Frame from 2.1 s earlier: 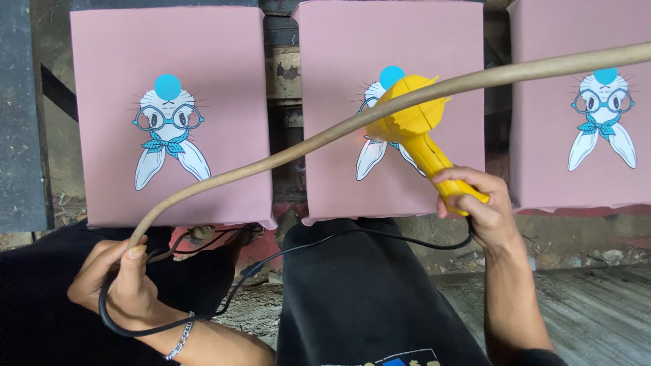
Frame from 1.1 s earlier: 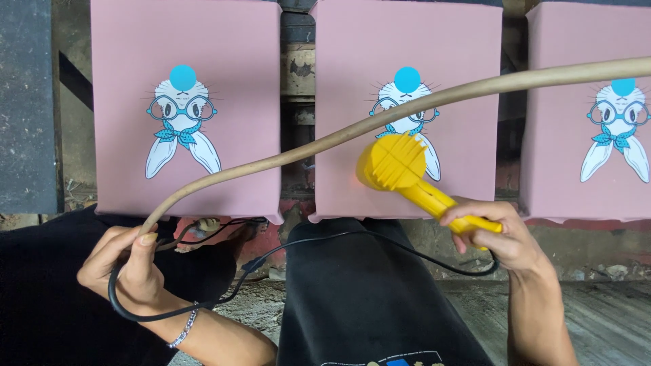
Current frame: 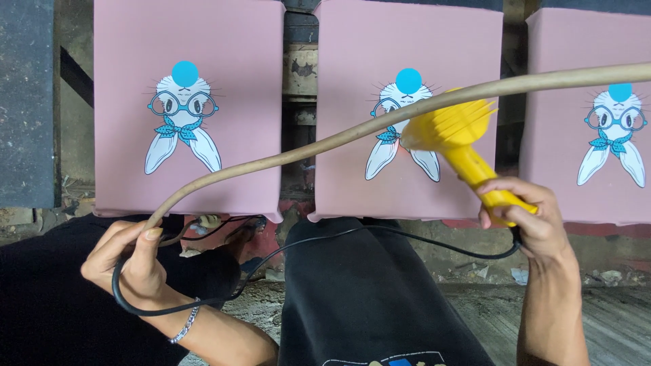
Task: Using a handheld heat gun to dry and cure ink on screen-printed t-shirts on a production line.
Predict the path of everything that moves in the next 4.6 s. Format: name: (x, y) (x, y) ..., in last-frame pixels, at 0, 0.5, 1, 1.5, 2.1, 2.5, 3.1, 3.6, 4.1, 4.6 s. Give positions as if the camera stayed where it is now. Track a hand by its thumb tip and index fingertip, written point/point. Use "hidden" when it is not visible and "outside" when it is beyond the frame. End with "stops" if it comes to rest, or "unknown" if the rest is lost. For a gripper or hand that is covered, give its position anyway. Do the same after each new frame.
yellow heat gun: (460, 140) (475, 146) (494, 192) (484, 112) (472, 101) (287, 98) (119, 49) (47, 53) (133, 53) (41, 53)
beige and black power cable: (285, 158) (284, 156) (294, 147) (297, 141) (235, 190) (133, 226) outside outside outside outside
left hand: (158, 224)/(153, 220) (159, 222)/(152, 217) (167, 215)/(162, 211) (166, 215)/(160, 208) (75, 268)/(90, 269) outside outside outside outside outside
right hand: (501, 217)/(480, 195) (521, 220)/(499, 198) (556, 264)/(527, 245) (525, 194)/(506, 171) (523, 197)/(511, 171) (348, 185)/(329, 157) (147, 134)/(140, 110) (92, 127)/(74, 107) (149, 138)/(141, 115) (79, 123)/(72, 110)

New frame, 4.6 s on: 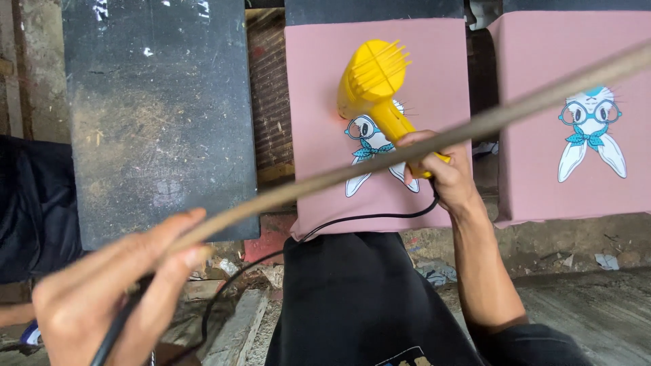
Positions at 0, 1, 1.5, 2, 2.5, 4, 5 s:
yellow heat gun: (378, 96) (371, 114) (457, 116) (376, 129) (461, 126) (404, 152) (446, 119)
beige and black power cable: (290, 192) (260, 135) (265, 132) (271, 132) (275, 130) (275, 136) (278, 134)
left hand: (200, 247)/(201, 216) (207, 171)/(185, 165) (212, 168)/(193, 163) (219, 171)/(202, 165) (226, 166)/(208, 162) (232, 170)/(216, 166) (237, 170)/(219, 167)
right hand: (418, 158)/(400, 147) (411, 181)/(391, 163) (476, 191)/(462, 169) (414, 194)/(394, 178) (479, 205)/(465, 184) (454, 218)/(433, 206) (483, 187)/(468, 171)

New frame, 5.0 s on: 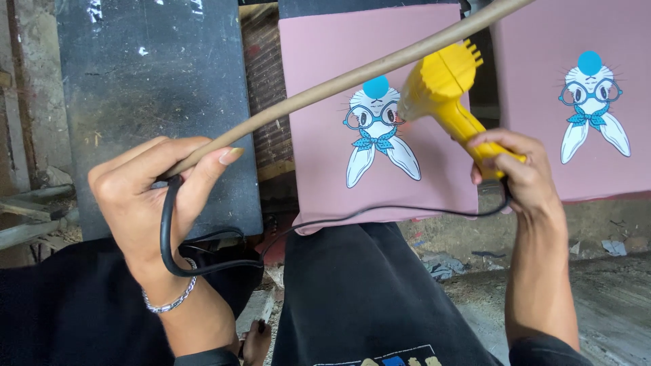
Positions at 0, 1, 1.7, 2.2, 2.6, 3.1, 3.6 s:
yellow heat gun: (446, 98) (410, 163) (378, 180) (414, 126) (433, 160) (479, 186) (436, 104)
beige and black power cable: (277, 110) (264, 118) (247, 130) (251, 125) (254, 110) (263, 102) (268, 112)
left hand: (236, 147)/(218, 146) (230, 149)/(213, 150) (226, 152)/(211, 150) (223, 152)/(207, 148) (220, 142)/(206, 140) (226, 135)/(210, 140) (221, 145)/(208, 146)
right hand: (487, 164)/(471, 149) (473, 217)/(450, 207) (447, 231)/(421, 223) (471, 196)/(451, 180) (495, 228)/(470, 213) (534, 259)/(510, 241) (485, 175)/(465, 156)

